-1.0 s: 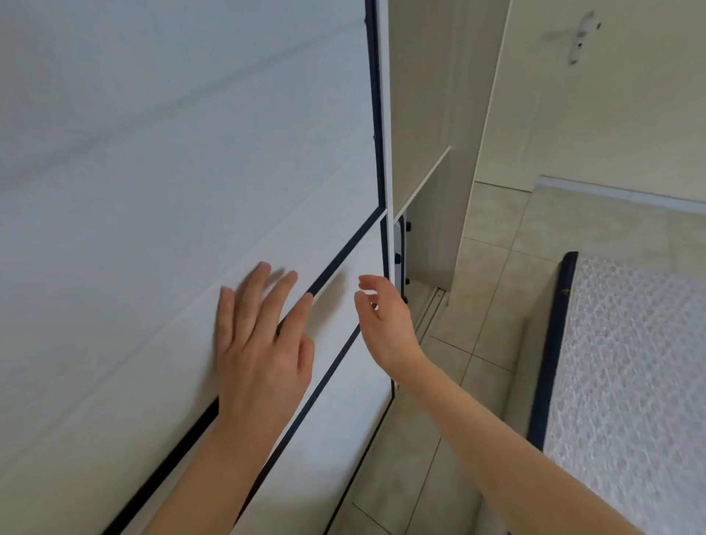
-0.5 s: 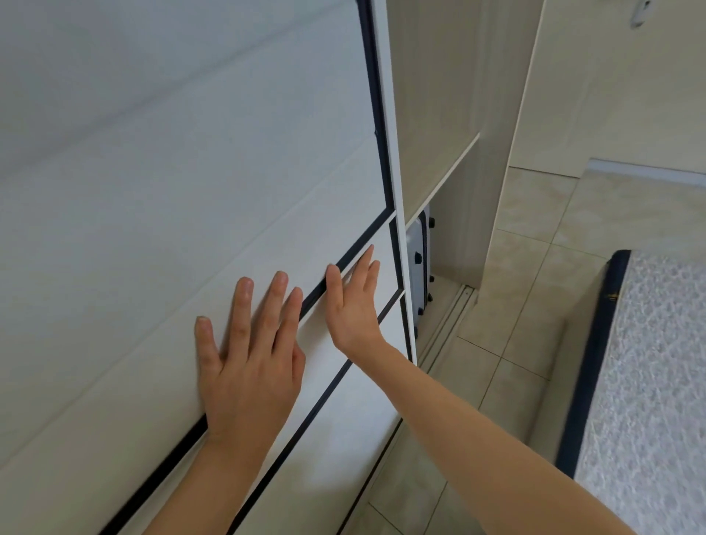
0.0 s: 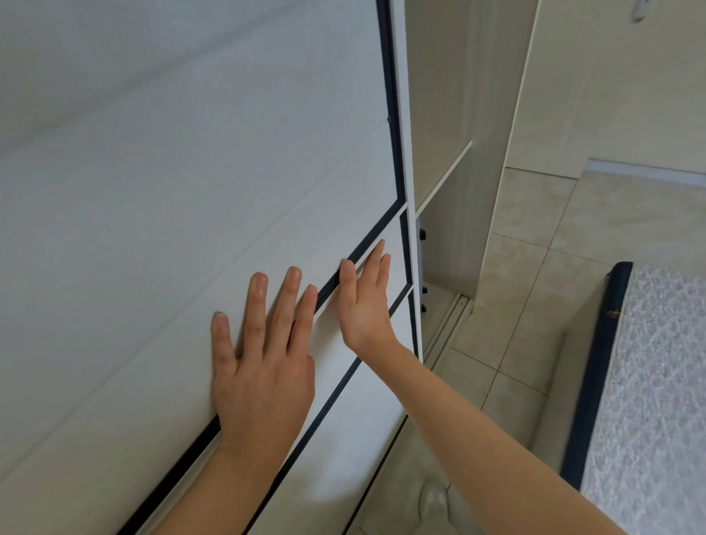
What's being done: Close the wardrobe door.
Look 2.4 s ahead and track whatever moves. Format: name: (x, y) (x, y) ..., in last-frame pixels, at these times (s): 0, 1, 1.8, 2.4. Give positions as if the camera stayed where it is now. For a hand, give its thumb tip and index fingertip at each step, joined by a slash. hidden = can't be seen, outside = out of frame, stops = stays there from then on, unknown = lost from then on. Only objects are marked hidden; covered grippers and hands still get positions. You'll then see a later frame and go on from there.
white sliding wardrobe door with black trim: (232, 232) (347, 135) (394, 95) (408, 89)
left hand: (285, 337)/(302, 280) (399, 207)/(414, 144) (448, 143)/(467, 89) (466, 127)/(485, 74)
right hand: (346, 261)/(379, 241) (433, 151)/(449, 148) (476, 101)/(487, 100) (493, 85)/(500, 88)

